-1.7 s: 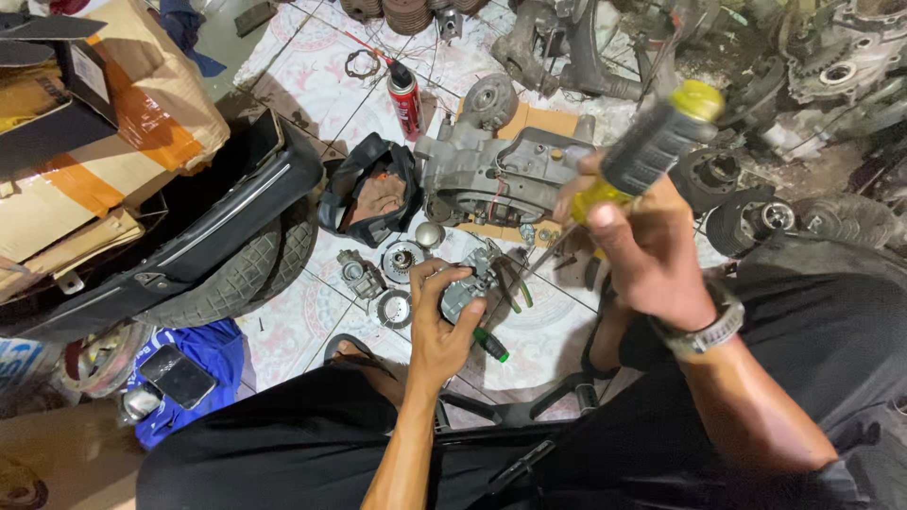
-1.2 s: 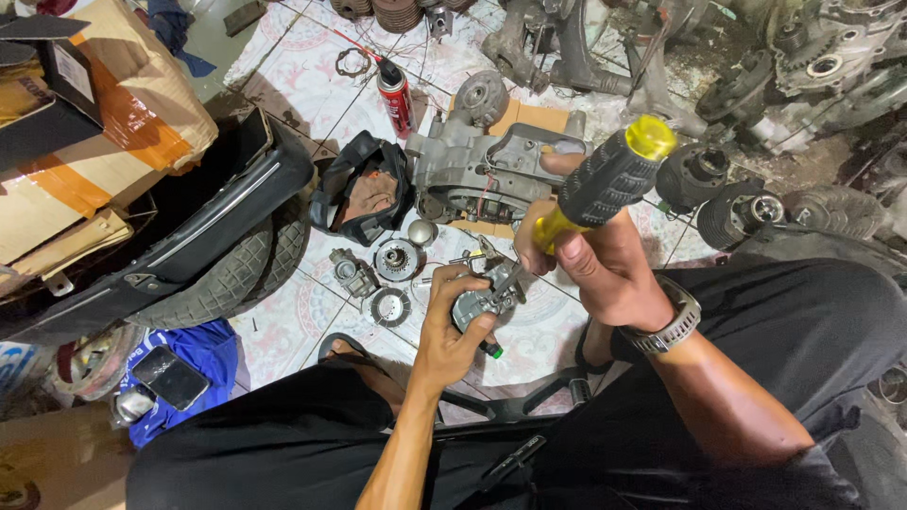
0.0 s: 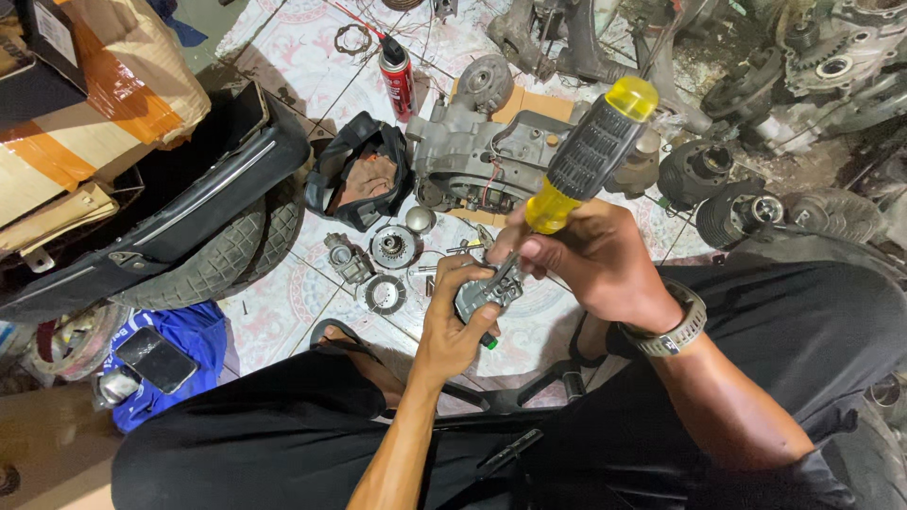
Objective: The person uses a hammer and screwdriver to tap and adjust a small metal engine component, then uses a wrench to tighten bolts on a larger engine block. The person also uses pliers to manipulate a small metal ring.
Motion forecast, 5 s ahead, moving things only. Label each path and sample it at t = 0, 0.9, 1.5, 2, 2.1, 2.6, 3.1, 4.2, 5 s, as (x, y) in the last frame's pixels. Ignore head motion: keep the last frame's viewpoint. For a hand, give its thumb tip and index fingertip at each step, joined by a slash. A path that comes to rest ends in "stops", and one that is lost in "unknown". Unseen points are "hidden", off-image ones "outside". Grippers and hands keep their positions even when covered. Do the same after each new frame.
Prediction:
yellow and black screwdriver: (570, 181) (563, 216) (549, 206) (562, 204) (589, 179) (634, 200) (626, 203) (620, 208) (611, 222)
left hand: (492, 306)/(488, 278) (493, 305)/(484, 274) (502, 311)/(494, 279) (494, 311)/(488, 279) (492, 312)/(486, 280) (498, 319)/(483, 283) (492, 315)/(477, 281) (490, 314)/(472, 283) (484, 308)/(467, 278)
right hand: (522, 245)/(512, 231) (498, 271)/(500, 271) (495, 277)/(500, 259) (496, 269)/(502, 260) (515, 256)/(511, 257) (542, 259)/(537, 279) (535, 265)/(531, 273) (527, 267)/(525, 271) (509, 274)/(514, 281)

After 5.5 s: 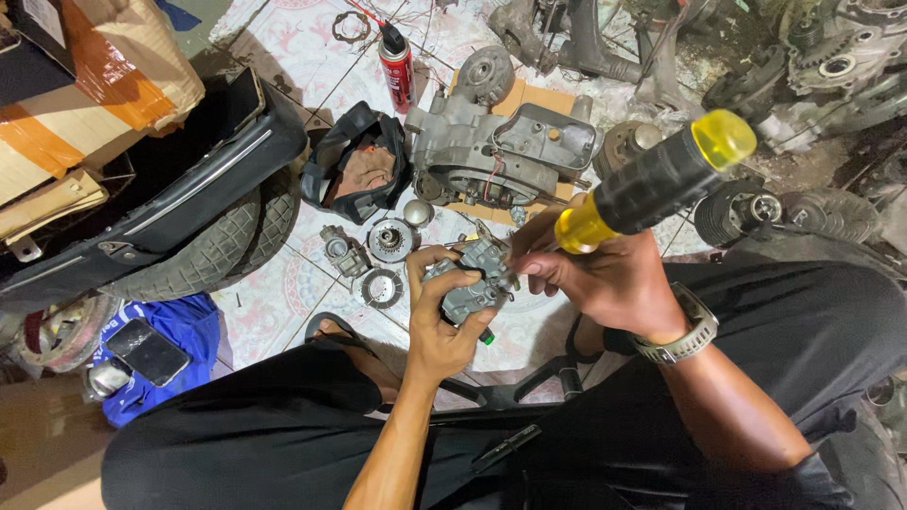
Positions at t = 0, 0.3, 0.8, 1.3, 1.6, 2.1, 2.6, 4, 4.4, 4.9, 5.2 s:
yellow and black screwdriver: (618, 205) (609, 191) (616, 206) (609, 200) (616, 202) (604, 193) (605, 186) (602, 196) (590, 213) (610, 210) (610, 201)
right hand: (519, 259)/(514, 260) (530, 251)/(520, 254) (528, 251)/(517, 260) (521, 252)/(513, 267) (517, 262)/(510, 260) (519, 258)/(510, 258) (516, 259)/(509, 262) (516, 254)/(508, 263) (504, 265)/(512, 266) (498, 257)/(512, 250) (509, 255)/(508, 261)

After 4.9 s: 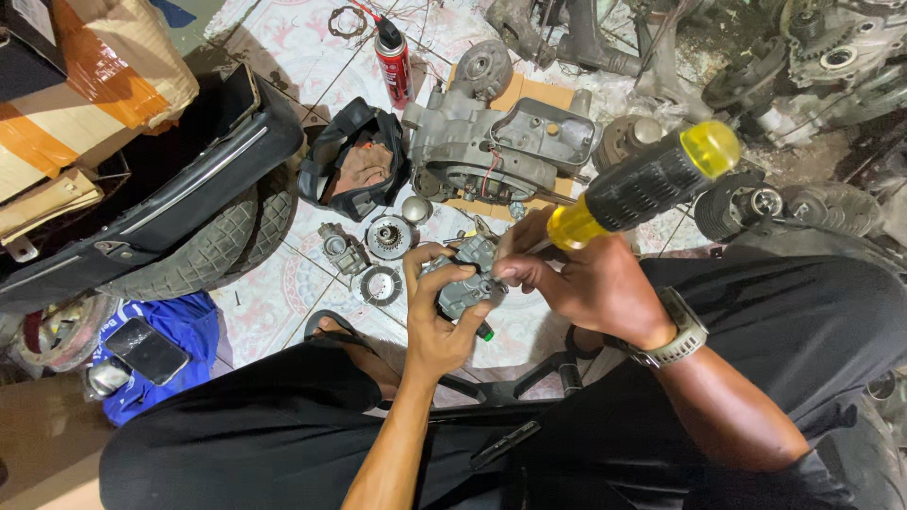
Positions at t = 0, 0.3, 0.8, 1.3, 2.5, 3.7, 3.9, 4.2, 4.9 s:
yellow and black screwdriver: (607, 205) (607, 196) (577, 173) (596, 181) (580, 198) (586, 220) (573, 195) (571, 192) (577, 207)
right hand: (494, 254)/(508, 246) (505, 252)/(505, 258) (504, 254)/(505, 245) (506, 259)/(503, 265) (500, 270)/(500, 265) (478, 271)/(505, 265) (481, 269)/(506, 263) (491, 263)/(498, 267) (495, 270)/(495, 267)

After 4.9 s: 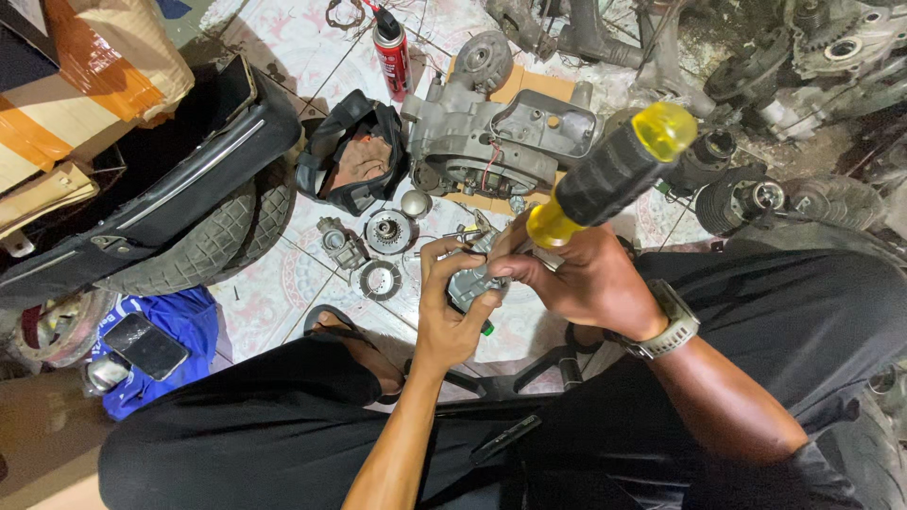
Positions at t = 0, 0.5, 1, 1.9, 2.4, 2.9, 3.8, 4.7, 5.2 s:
yellow and black screwdriver: (580, 200) (570, 177) (570, 211) (579, 222) (560, 272) (582, 309) (586, 300) (612, 312) (607, 309)
left hand: (495, 289)/(477, 260) (499, 294)/(476, 262) (496, 288)/(477, 261) (506, 295)/(489, 259) (456, 258)/(465, 245) (441, 253)/(465, 265) (426, 260)/(450, 267) (439, 259)/(466, 268) (431, 257)/(456, 267)
right hand: (496, 264)/(496, 261) (487, 265)/(511, 189) (534, 251)/(531, 215) (541, 258)/(631, 160) (555, 298)/(625, 258) (613, 312)/(611, 301) (617, 280)/(590, 309) (665, 320)/(640, 328) (657, 335)/(629, 334)

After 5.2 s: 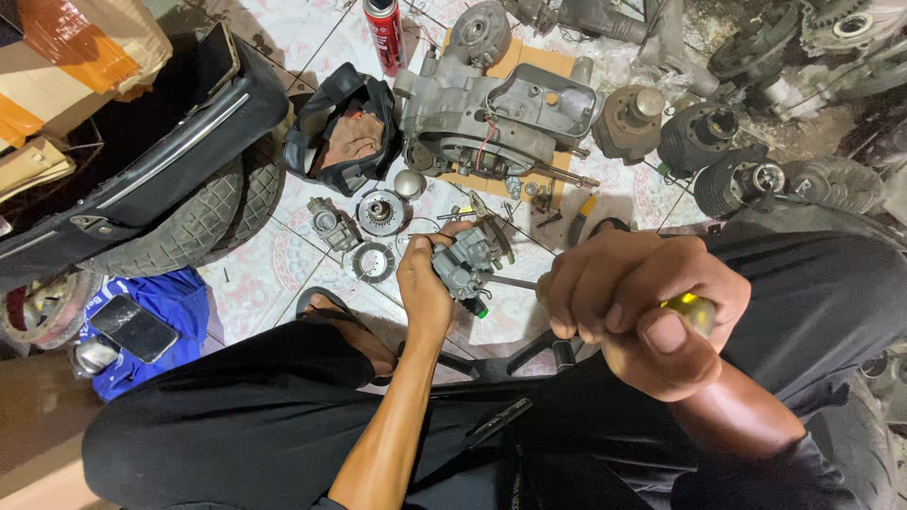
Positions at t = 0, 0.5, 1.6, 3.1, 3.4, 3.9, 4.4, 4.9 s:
yellow and black screwdriver: (602, 299) (596, 290) (576, 316) (520, 230) (521, 224) (517, 213) (515, 213) (521, 234)
grey metal carburetor body: (469, 259) (469, 259) (471, 259) (435, 254) (428, 248) (436, 243) (433, 237) (393, 223)
left hand: (422, 240)/(448, 251) (423, 239)/(449, 250) (426, 242)/(449, 250) (486, 267)/(404, 252) (479, 260)/(398, 213) (478, 257)/(406, 221) (476, 252)/(400, 212) (429, 233)/(364, 201)
right hand: (655, 328)/(625, 325) (654, 311)/(625, 307) (566, 342)/(560, 330) (492, 249)/(492, 247) (491, 230)/(484, 229) (496, 217)/(487, 205) (495, 226)/(488, 211) (508, 232)/(524, 221)

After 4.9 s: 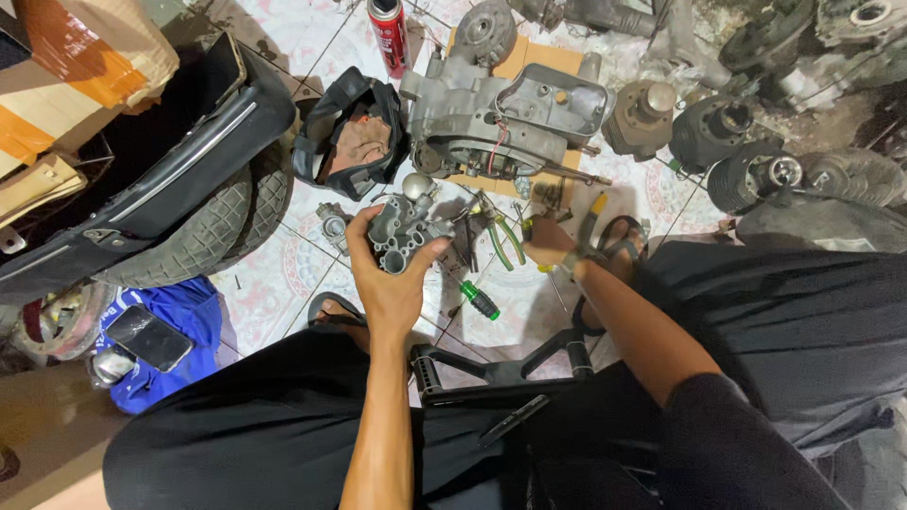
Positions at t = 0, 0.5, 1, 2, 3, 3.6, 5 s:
yellow and black screwdriver: (531, 235) (537, 262) stops
grey metal carburetor body: (405, 232) (422, 227) (433, 230) (422, 227) (432, 230) (433, 228) (457, 225)
left hand: (443, 242)/(376, 211) (461, 243)/(392, 201) (469, 246)/(407, 202) (456, 238)/(396, 204) (465, 241)/(407, 206) (462, 239)/(406, 205) (487, 239)/(434, 204)
right hand: (518, 233)/(534, 221) (529, 256)/(538, 235) (529, 244)/(537, 229) (505, 250)/(506, 247) (491, 262)/(495, 260) (495, 251)/(499, 245) (561, 226)/(564, 224)

